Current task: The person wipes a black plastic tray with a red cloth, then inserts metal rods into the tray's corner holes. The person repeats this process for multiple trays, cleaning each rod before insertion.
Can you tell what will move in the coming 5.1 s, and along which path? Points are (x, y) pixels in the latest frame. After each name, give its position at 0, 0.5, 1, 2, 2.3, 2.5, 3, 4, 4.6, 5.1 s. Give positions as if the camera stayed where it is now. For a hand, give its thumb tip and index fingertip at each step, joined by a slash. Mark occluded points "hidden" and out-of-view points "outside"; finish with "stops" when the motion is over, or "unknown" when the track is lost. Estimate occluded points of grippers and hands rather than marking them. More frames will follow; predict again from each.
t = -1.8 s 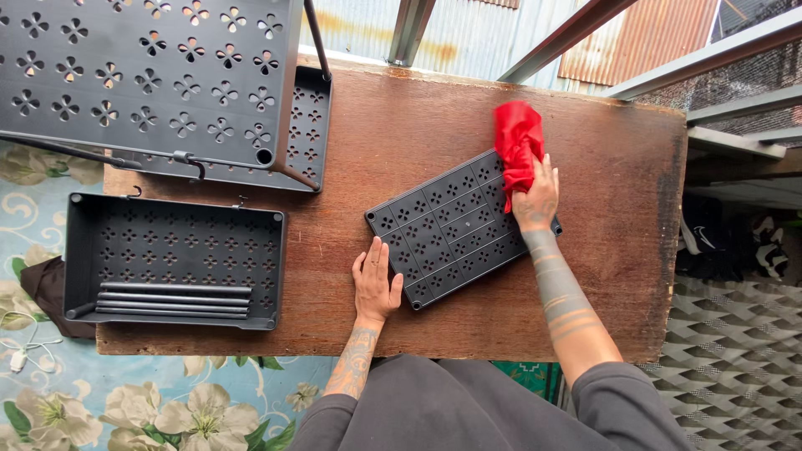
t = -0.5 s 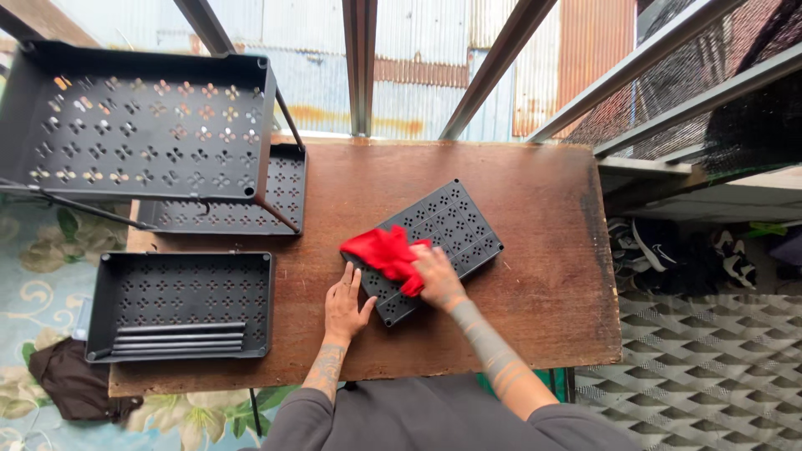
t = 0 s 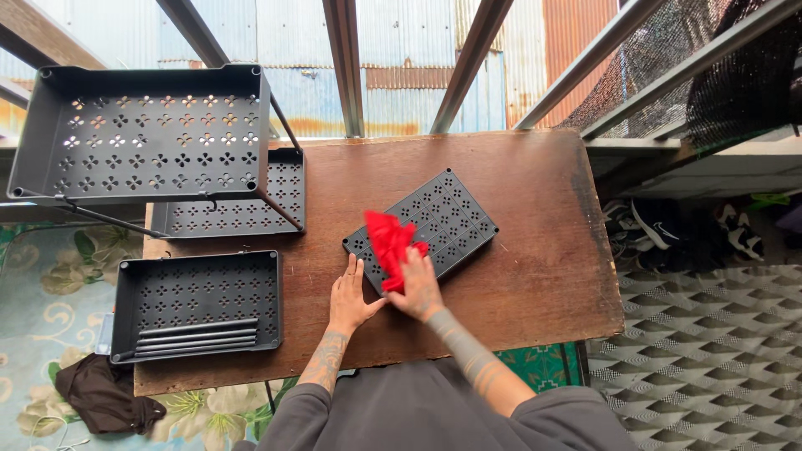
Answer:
red cloth: (392, 246) (457, 207) (390, 253) (473, 205) (399, 241) (385, 268) (451, 211) (384, 249) (440, 197) (437, 174)
left hand: (388, 298)/(359, 256) (388, 298)/(356, 254) (386, 297)/(354, 253) (387, 295)/(356, 250) (387, 294)/(357, 250) (382, 294)/(357, 248) (387, 296)/(356, 252) (385, 295)/(355, 251) (376, 276)/(362, 251) (374, 270)/(364, 251)
right hand: (391, 292)/(404, 257) (462, 234)/(468, 212) (420, 276)/(408, 263) (478, 237)/(480, 213) (415, 277)/(408, 256) (418, 297)/(401, 278) (451, 248)/(455, 223) (409, 285)/(397, 264) (441, 232)/(441, 210) (455, 203)/(449, 185)

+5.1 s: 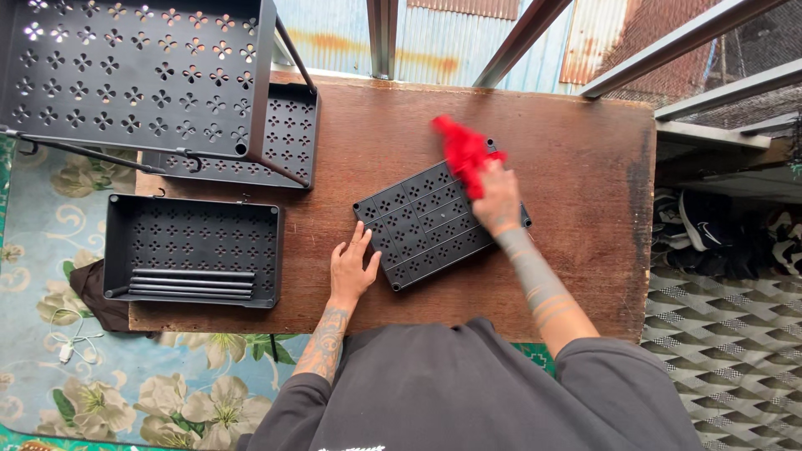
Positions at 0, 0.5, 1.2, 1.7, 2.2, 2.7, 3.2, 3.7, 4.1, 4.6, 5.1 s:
black perforated plastic tray: (440, 214) (446, 211) (448, 216) (442, 219) (446, 219) (444, 218) (442, 220) (443, 216) (445, 217) (445, 220) (442, 232)
red cloth: (466, 153) (360, 203) (386, 183) (489, 139) (373, 209) (438, 183) (495, 188) (396, 250) (481, 205) (464, 216) (519, 205)
left hand: (378, 254)/(369, 231) (375, 247)/(370, 232) (379, 250)/(375, 235) (380, 250)/(375, 233) (378, 252)/(373, 235) (378, 250)/(373, 233) (375, 250)/(371, 233) (374, 247)/(368, 230) (378, 245)/(372, 229) (379, 248)/(372, 231) (384, 241)/(352, 216)
right hand: (481, 190)/(478, 168) (386, 234)/(375, 213) (402, 214)/(392, 192) (489, 170)/(495, 144) (412, 237)/(393, 215) (440, 224)/(439, 197) (501, 228)/(508, 203) (433, 284)/(420, 262) (482, 246)/(481, 223) (491, 245)/(484, 228) (524, 215)/(531, 211)

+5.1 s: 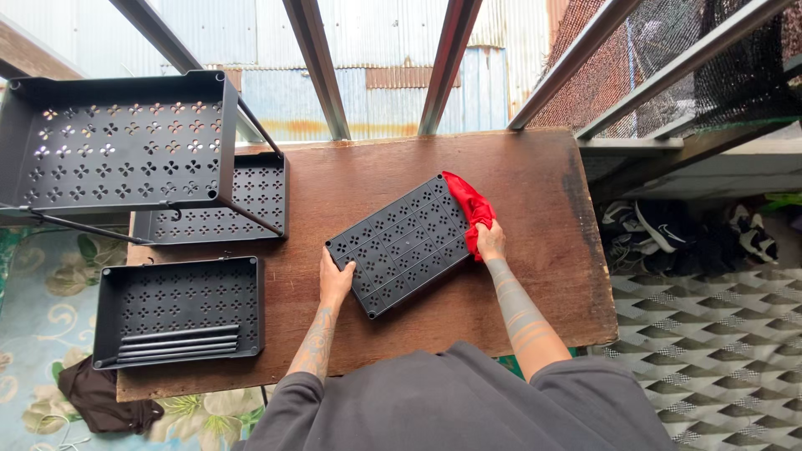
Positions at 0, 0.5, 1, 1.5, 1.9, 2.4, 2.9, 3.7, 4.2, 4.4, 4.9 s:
black perforated plastic tray: (407, 246) (402, 242) (416, 228) (415, 249) (414, 265) (400, 253) (403, 249) (400, 247) (384, 247) stops
red cloth: (472, 210) (480, 221) (498, 227) (489, 219) (482, 231) (474, 233) (503, 238) (513, 251) (503, 253) stops
left hand: (354, 261)/(323, 243) (347, 255)/(320, 229) (342, 258)/(308, 239) (324, 268)/(321, 249) (332, 298)/(333, 279) (337, 294)/(335, 271) (425, 294)/(420, 265) (453, 292)/(456, 261) (370, 289)/(364, 268) (314, 302)/(304, 285) (198, 332)/(188, 321)
right hand: (478, 218)/(485, 215) (485, 226)/(485, 222) (514, 231)/(504, 213) (507, 234)/(494, 232) (501, 256)/(490, 253) (479, 256)/(479, 248) (514, 252)/(515, 244) (506, 278)/(534, 259) (394, 274)/(394, 254) (339, 292)/(331, 279) (206, 312)/(198, 306)

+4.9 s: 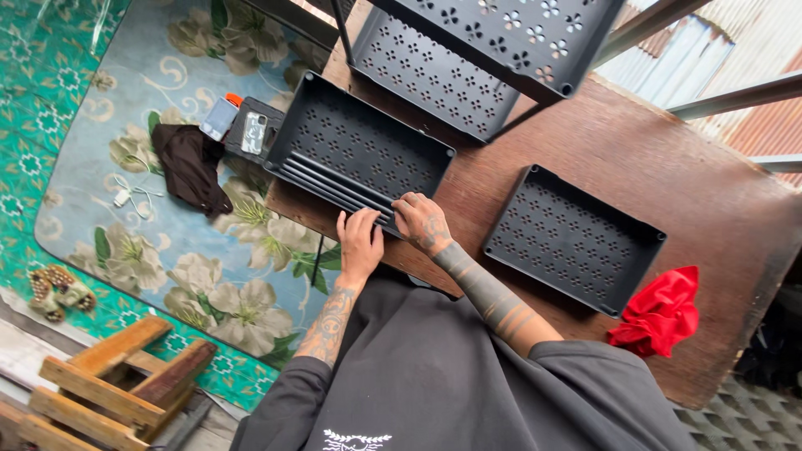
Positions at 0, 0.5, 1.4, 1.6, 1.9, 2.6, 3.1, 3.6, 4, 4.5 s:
red cloth: (658, 313) (658, 313) (658, 313) (658, 313) (648, 306) (657, 321) (670, 350) (654, 336) (647, 340) (657, 323)
black metal rod: (345, 178) (344, 179) (508, 240) (577, 271) (605, 289) (644, 298) (673, 320) (655, 330) (632, 328) (613, 327)
left hand: (379, 227)/(377, 212) (369, 212)/(370, 200) (507, 249)/(522, 233) (579, 282)/(593, 267) (615, 303)/(623, 288) (670, 330)/(673, 304) (692, 342)/(697, 336) (712, 337)/(718, 323) (667, 323)/(682, 321) (658, 332)/(665, 330)
right hand: (398, 214)/(395, 205) (389, 200)/(389, 193) (532, 243)/(530, 235) (603, 277)/(604, 267) (665, 308)/(690, 308) (708, 344)/(713, 334) (737, 373)/(750, 363) (728, 353)/(738, 332) (729, 343)/(739, 324) (704, 349)/(726, 338)

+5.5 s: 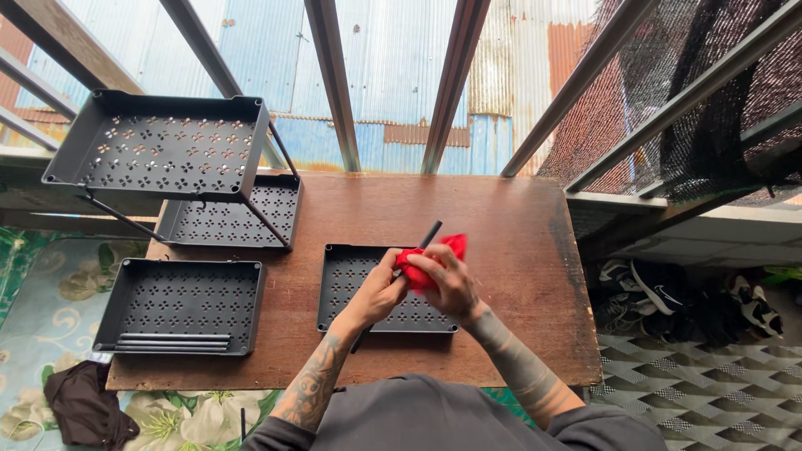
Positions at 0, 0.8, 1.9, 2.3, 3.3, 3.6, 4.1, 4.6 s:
red cloth: (429, 262) (435, 260) (429, 247) (428, 244) (423, 243) (434, 234) (413, 252) (426, 235)
black metal rod: (396, 286) (398, 264) stops
left hand: (410, 271)/(417, 256) (403, 266)/(416, 246) (394, 266)/(402, 236) (398, 267)/(406, 241) (400, 264)/(403, 236) (401, 260)/(408, 233) (403, 259)/(411, 227) (399, 255)/(410, 226)
right hand: (428, 261)/(420, 242) (432, 242)/(428, 223) (424, 236)/(422, 218) (426, 236)/(420, 217) (432, 235)/(421, 212) (431, 221)/(428, 201) (424, 238)/(413, 221) (428, 227)/(424, 208)

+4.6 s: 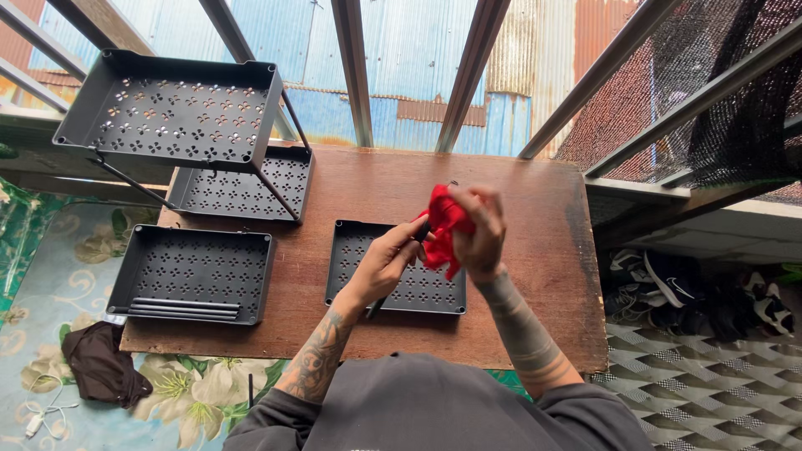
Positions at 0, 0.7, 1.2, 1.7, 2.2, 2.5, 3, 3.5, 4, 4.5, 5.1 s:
red cloth: (444, 228) (454, 236) (432, 302) (420, 292) (475, 209) (440, 246) (458, 246) (479, 231) (488, 231) (465, 216) (433, 252)
black metal rod: (407, 253) (369, 244) (391, 181) (403, 169) (441, 222) (455, 214) (452, 225) (450, 226) (451, 223) (454, 214) (456, 219)
left hand: (412, 247)/(425, 218) (398, 245)/(414, 222) (395, 223)/(433, 209) (391, 232)/(397, 210) (415, 258)/(417, 254) (412, 248)/(419, 251) (415, 260)/(420, 250) (419, 264)/(418, 254) (415, 263)/(415, 237) (411, 250)/(418, 242) (414, 249)/(419, 237)
right hand: (443, 220)/(441, 200) (455, 233)/(452, 205) (430, 265)/(421, 254) (428, 260)/(421, 242) (469, 196)/(476, 188) (446, 234)/(445, 219) (469, 219)/(472, 207) (495, 192)/(499, 179) (486, 195)/(492, 183) (455, 219)/(457, 206) (440, 239)/(437, 226)

